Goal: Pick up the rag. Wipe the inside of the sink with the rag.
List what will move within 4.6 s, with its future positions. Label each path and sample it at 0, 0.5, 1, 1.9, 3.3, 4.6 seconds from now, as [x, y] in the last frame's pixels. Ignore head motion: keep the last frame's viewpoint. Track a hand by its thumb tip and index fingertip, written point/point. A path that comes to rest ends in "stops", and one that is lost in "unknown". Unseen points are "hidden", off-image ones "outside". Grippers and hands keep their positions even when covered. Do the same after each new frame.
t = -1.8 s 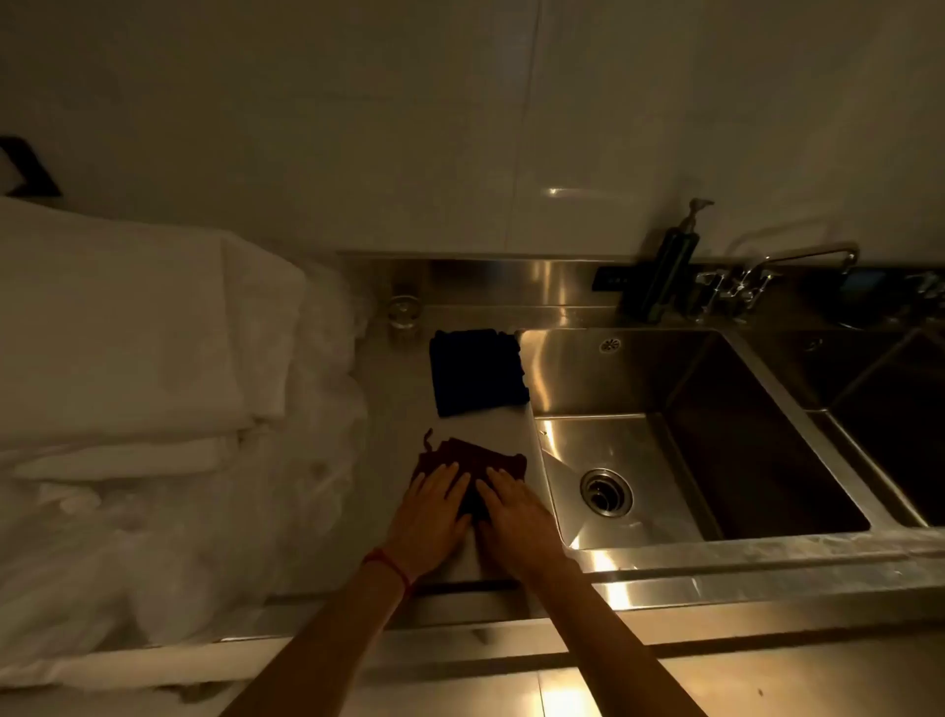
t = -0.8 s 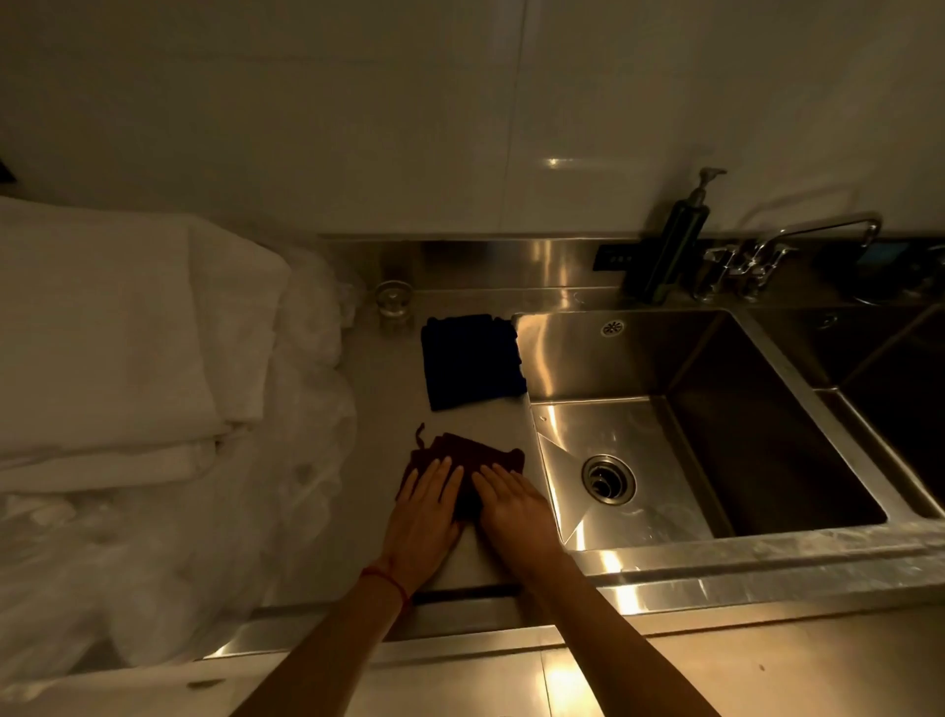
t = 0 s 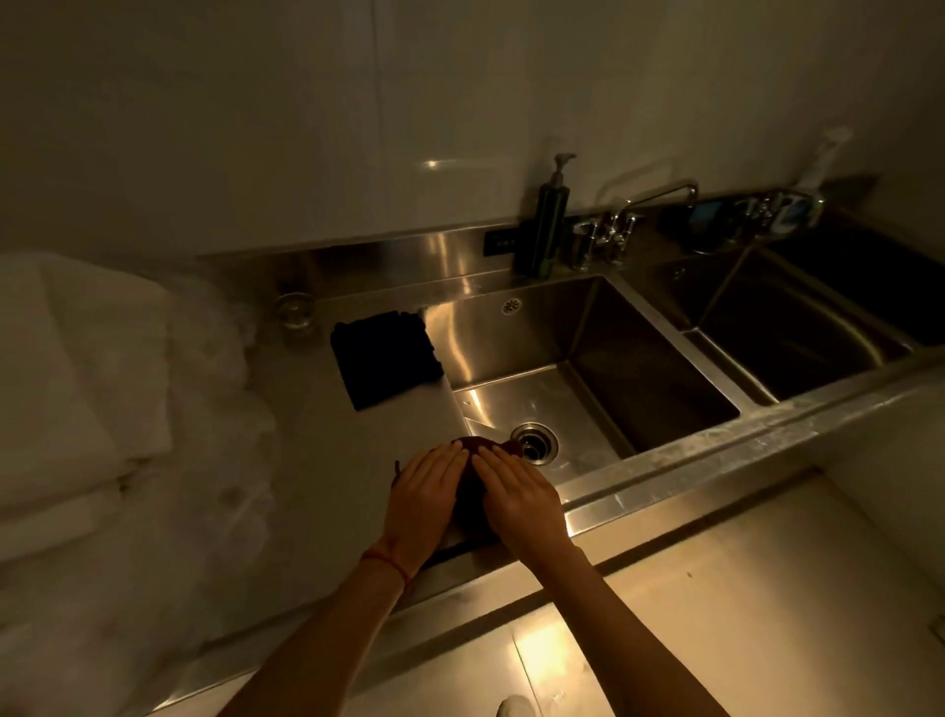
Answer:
dark red rag: [468, 464] [541, 448] [634, 422] [813, 383] [794, 341] [736, 373]
left hand: [461, 509]/[460, 467] [529, 490]/[532, 446] [618, 466]/[626, 420] [791, 419]/[815, 389] [768, 356]/[792, 329] [732, 369]/[741, 358]
right hand: [483, 516]/[478, 465] [543, 512]/[555, 451] [644, 454]/[660, 417] [815, 399]/[832, 374] [836, 346]/[836, 331] [811, 367]/[804, 365]

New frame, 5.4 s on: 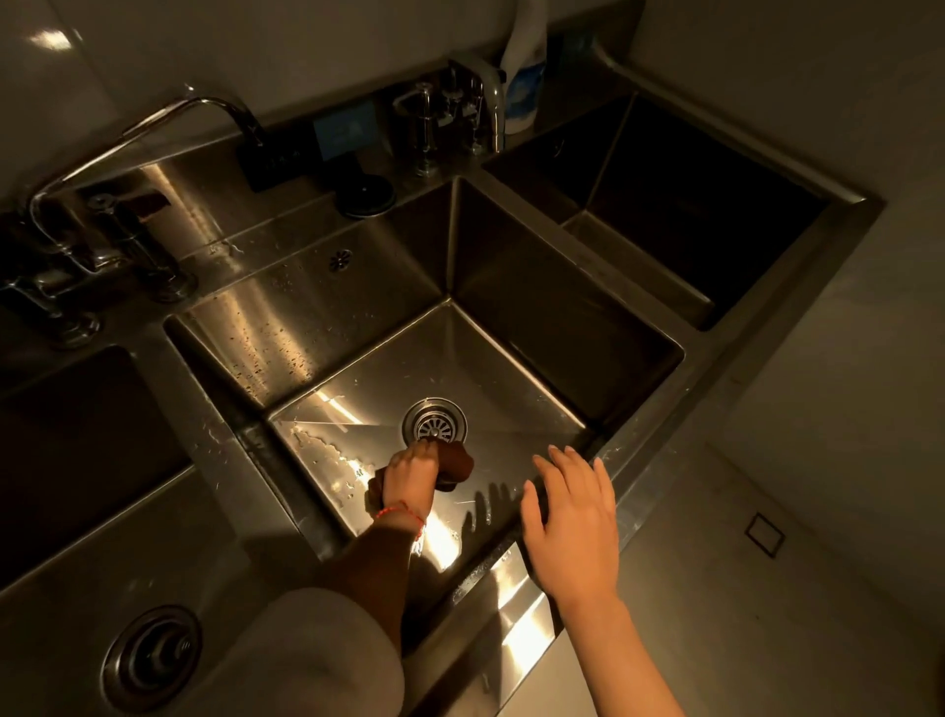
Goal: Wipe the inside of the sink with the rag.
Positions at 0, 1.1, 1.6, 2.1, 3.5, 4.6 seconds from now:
dark red rag: [428, 467] [410, 485] [410, 481] [398, 468] [377, 476] [340, 422]
left hand: [426, 456]/[432, 438] [430, 496]/[420, 461] [422, 489]/[414, 458] [410, 472]/[401, 443] [397, 478]/[375, 453] [358, 426]/[342, 401]
right hand: [529, 480]/[534, 455] [524, 480]/[526, 454] [525, 467]/[534, 436] [555, 437]/[560, 414] [552, 442]/[559, 421] [545, 445]/[551, 417]

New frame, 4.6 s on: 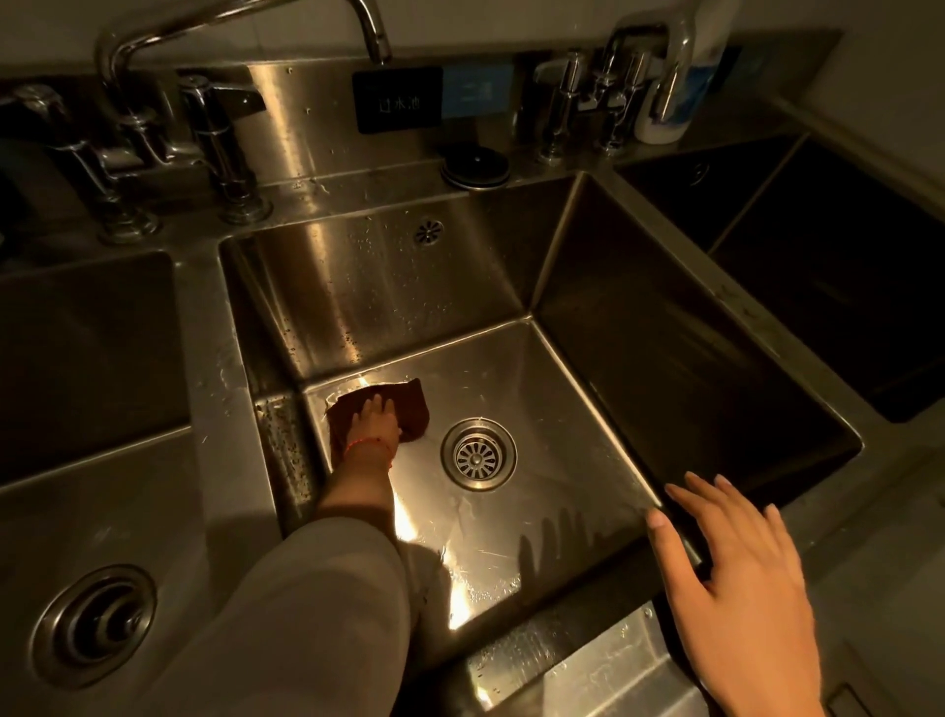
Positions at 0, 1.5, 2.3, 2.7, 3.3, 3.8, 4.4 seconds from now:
dark red rag: [376, 415] [391, 447] [395, 451] [380, 426] [359, 399] [379, 413] [395, 424]
left hand: [395, 426]/[385, 393] [412, 460]/[401, 426] [415, 463]/[404, 429] [401, 438]/[390, 408] [381, 410]/[372, 379] [393, 430]/[398, 395] [411, 441]/[416, 403]
right hand: [647, 515]/[653, 478] [649, 505]/[660, 472] [656, 507]/[665, 475] [665, 512]/[662, 466] [662, 507]/[658, 460] [658, 508]/[657, 470] [664, 502]/[665, 466]

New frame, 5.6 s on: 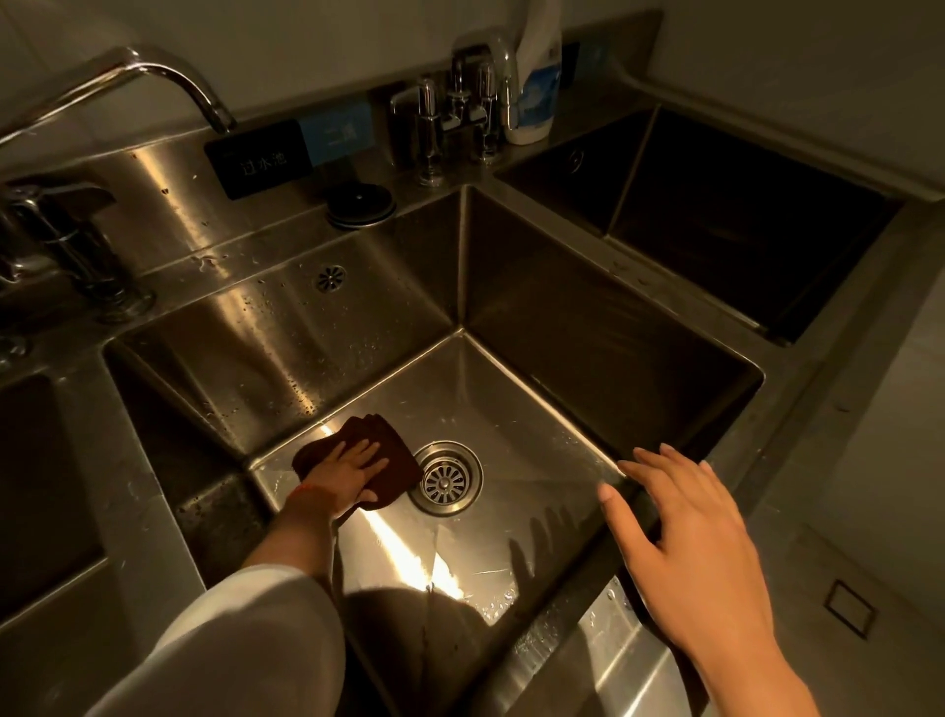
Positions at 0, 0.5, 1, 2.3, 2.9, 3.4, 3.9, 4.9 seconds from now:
dark red rag: [356, 464] [356, 461] [356, 458] [368, 441] [387, 425] [408, 409] [424, 398] [400, 417]
left hand: [375, 488]/[384, 451] [365, 493]/[377, 445] [346, 478]/[379, 442] [366, 458]/[391, 424] [383, 438]/[410, 409] [399, 416]/[431, 392] [420, 407]/[446, 381] [389, 425]/[421, 400]
right hand: [600, 485]/[608, 452] [607, 477]/[619, 440] [637, 455]/[670, 412] [658, 460]/[680, 429] stops

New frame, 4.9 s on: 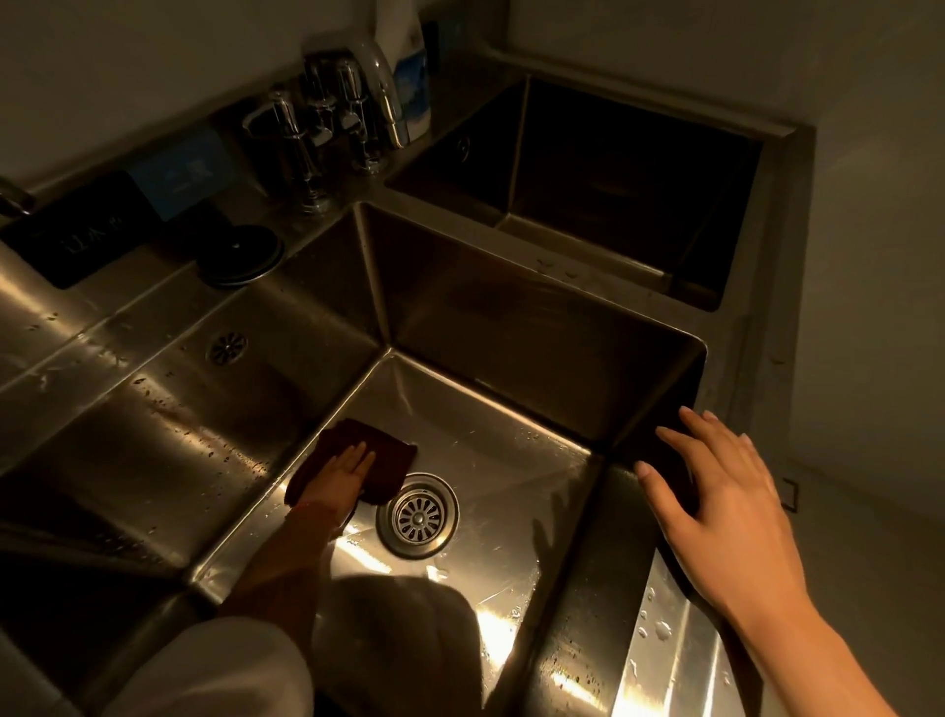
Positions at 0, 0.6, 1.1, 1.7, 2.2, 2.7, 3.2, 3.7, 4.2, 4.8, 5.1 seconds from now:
dark red rag: [351, 464] [329, 494] [365, 448] [392, 414] [394, 413] [392, 431] [394, 435] [396, 428] [402, 428] [413, 427] [415, 427]
left hand: [343, 477]/[370, 439] [330, 508]/[350, 464] [372, 458]/[385, 422] [398, 425]/[408, 393] [399, 424]/[408, 391] [408, 434]/[401, 403] [410, 439]/[397, 407] [402, 453]/[393, 416] [421, 441]/[400, 414] [445, 449]/[421, 412] [447, 453]/[429, 413]

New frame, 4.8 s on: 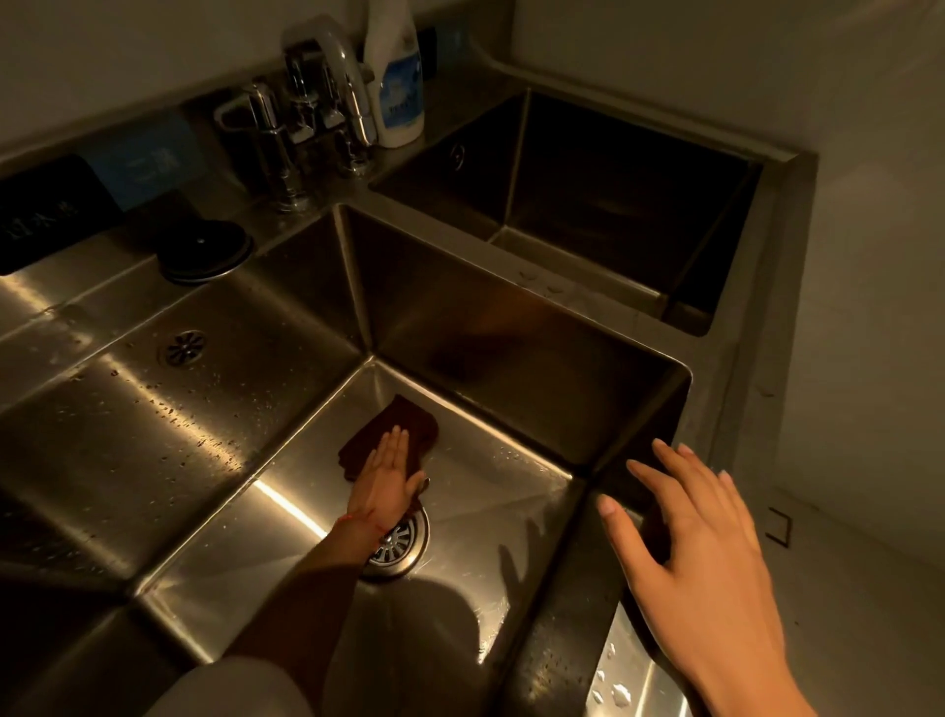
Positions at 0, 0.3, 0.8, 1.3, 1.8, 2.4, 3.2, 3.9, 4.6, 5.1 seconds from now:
dark red rag: [388, 441] [390, 441] [420, 446] [481, 462] [487, 466] [455, 450] [394, 420] [433, 441] [492, 468] [496, 475]
left hand: [420, 465]/[397, 424] [422, 469]/[406, 426] [451, 473]/[437, 429] [508, 498]/[498, 450] [502, 493]/[499, 450] [467, 470]/[463, 430] [408, 439]/[399, 400] [446, 465]/[443, 424] [498, 500]/[508, 454] [476, 498]/[516, 467]

